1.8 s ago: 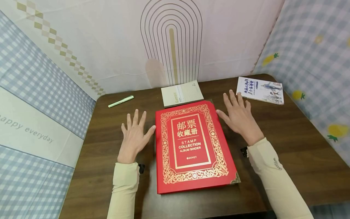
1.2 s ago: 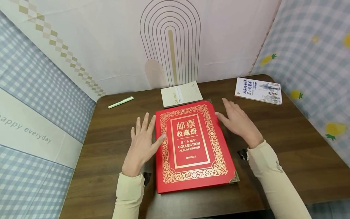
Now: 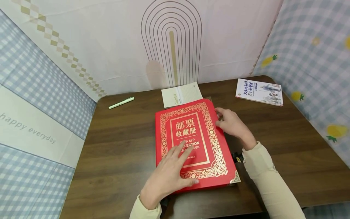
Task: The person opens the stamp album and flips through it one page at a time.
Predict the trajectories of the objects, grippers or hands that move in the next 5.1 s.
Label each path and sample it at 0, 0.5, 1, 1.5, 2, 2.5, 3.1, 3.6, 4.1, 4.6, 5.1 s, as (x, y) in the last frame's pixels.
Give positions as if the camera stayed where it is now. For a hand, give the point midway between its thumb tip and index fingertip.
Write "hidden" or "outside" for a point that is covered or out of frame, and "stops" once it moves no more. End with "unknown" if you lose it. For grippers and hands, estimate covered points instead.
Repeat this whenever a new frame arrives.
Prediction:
red stamp album binder: (192, 145) (190, 142) (189, 140) (187, 139) (185, 138) (183, 136) (182, 137) (183, 139) (183, 143) (181, 144) (176, 145)
left hand: (197, 163) (205, 168) (213, 169) (216, 166) (215, 165) (209, 164) (198, 164) (191, 163) (181, 161) (170, 160) (152, 160)
right hand: (215, 115) (213, 111) (207, 106) (202, 102) (197, 98) (195, 95) (207, 100) (206, 110) (205, 115) stops

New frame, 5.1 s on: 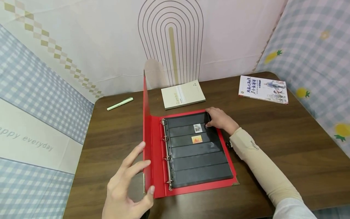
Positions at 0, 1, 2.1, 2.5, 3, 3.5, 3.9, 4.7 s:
red stamp album binder: (178, 150) (163, 152) (160, 155) stops
left hand: (152, 172) (102, 176) (72, 186) (67, 188) (68, 190) (74, 191) (78, 193) (97, 179)

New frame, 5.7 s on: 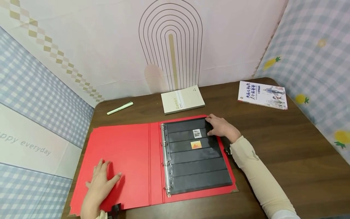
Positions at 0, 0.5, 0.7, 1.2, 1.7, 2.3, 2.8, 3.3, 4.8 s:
black album page with white and orange stamps: (196, 155) (196, 155) (196, 155) (196, 155) (196, 155) (196, 154) (196, 153) (196, 154) (192, 148)
left hand: (117, 166) (127, 156) (131, 154) (141, 156) (146, 163) stops
right hand: (207, 126) (205, 129) (205, 130) (206, 132) (207, 133) (206, 131) (214, 132) (219, 138) (209, 122)

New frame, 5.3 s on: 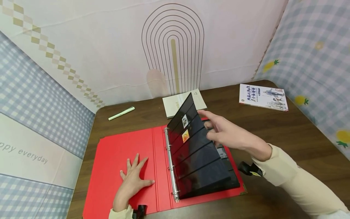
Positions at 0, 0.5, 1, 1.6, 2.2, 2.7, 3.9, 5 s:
black album page with white and orange stamps: (192, 149) (185, 149) (179, 151) (175, 151) (171, 154) (166, 154) (154, 156) (141, 162)
left hand: (152, 169) (152, 169) (151, 169) (148, 162) (150, 148) (165, 153) (149, 159) (116, 167)
right hand: (204, 122) (192, 122) (183, 124) (176, 126) (168, 128) (163, 129) (184, 124) (200, 122)

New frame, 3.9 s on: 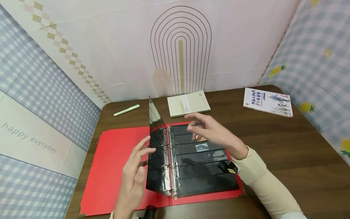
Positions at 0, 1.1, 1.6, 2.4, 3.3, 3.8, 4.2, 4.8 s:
black album page with white and orange stamps: (157, 151) (144, 156) (142, 159) (143, 162) stops
black album page with orange and blue stamps: (202, 158) (202, 158) (202, 158) (202, 158) (202, 158) (202, 158) (202, 158) (205, 151)
left hand: (152, 154) (120, 159) (120, 161) (119, 166) (127, 170) (130, 170) (131, 164) (154, 157)
right hand: (187, 123) (203, 122) (206, 125) (210, 129) (209, 132) stops

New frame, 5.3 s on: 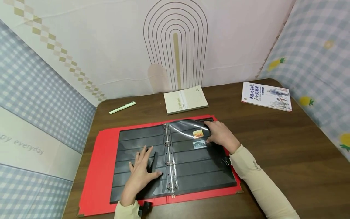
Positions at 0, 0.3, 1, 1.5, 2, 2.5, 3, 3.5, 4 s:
black album page with orange and blue stamps: (199, 154) (199, 154) (200, 152) (200, 152) (200, 151) (200, 149) (200, 148) (200, 147) (198, 145)
right hand: (206, 132) (207, 131) (214, 127) (220, 135) (221, 137) (219, 133) (219, 131) (219, 130) (215, 126)

